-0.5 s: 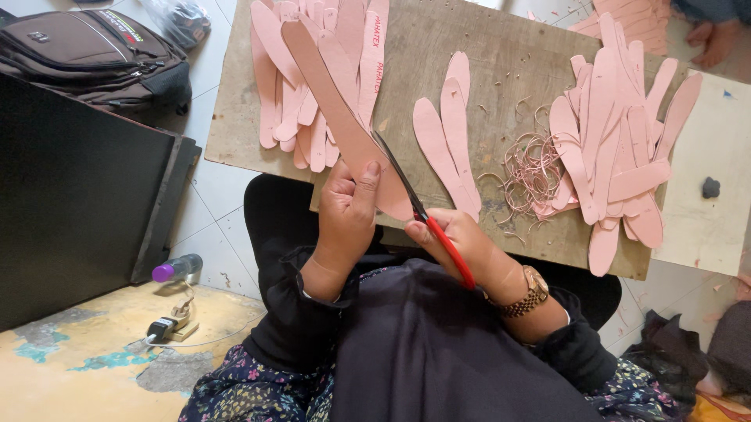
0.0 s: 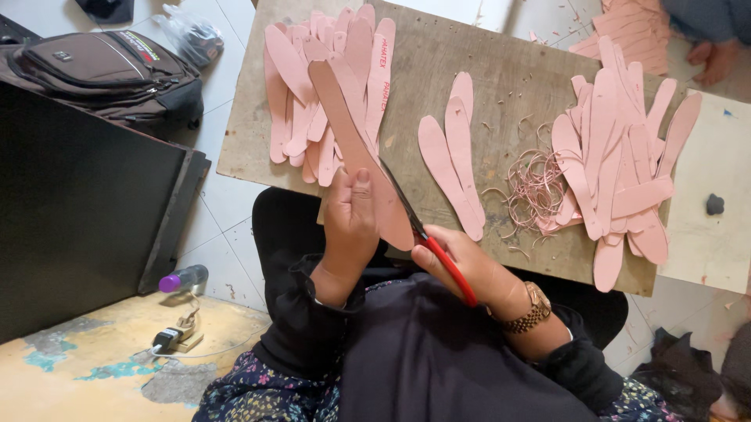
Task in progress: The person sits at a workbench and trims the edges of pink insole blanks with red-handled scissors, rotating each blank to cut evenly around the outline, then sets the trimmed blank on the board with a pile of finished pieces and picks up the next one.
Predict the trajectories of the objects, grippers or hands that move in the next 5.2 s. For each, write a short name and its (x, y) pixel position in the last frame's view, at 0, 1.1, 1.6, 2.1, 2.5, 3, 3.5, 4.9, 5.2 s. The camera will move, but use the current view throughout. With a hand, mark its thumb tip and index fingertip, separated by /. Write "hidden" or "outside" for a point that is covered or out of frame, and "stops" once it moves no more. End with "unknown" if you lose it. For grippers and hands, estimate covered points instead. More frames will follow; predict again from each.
pink insole blank: (359, 157) (361, 163) (362, 164) (369, 166) (371, 168) (367, 166) (364, 166) (386, 180) (383, 180)
left hand: (361, 174)/(371, 179) (369, 181)/(374, 193) (366, 181)/(372, 194) (374, 184)/(382, 190) (374, 185)/(383, 191) (374, 185)/(378, 193) (368, 183)/(375, 193) (384, 193)/(400, 193) (384, 191)/(401, 185)

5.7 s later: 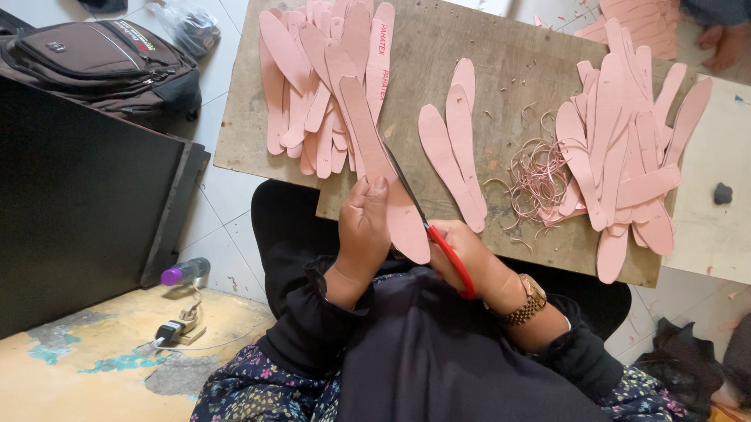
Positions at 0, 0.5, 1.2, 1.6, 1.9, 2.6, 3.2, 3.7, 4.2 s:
pink insole blank: (381, 171) (377, 188) (385, 195) (386, 195) (398, 202) (393, 200) (397, 216) (391, 214) (403, 222)
red-handled scissors: (427, 225) (421, 229) (422, 228) (421, 227) (429, 225) (425, 222) (428, 232) (422, 233) (408, 202)
left hand: (380, 183)/(398, 180) (364, 169)/(378, 172) (374, 177)/(387, 186) (375, 177)/(391, 184) (385, 184)/(399, 196) (377, 180)/(392, 185) (372, 177)/(386, 185) (366, 176)/(379, 183) (377, 182)/(389, 196)
right hand: (421, 240)/(421, 255) (418, 252)/(413, 252) (412, 244)/(402, 252) (407, 246)/(397, 241) (409, 245)/(399, 241) (407, 240)/(398, 244) (410, 249)/(402, 250) (405, 244)/(396, 248) (409, 252)/(400, 245)

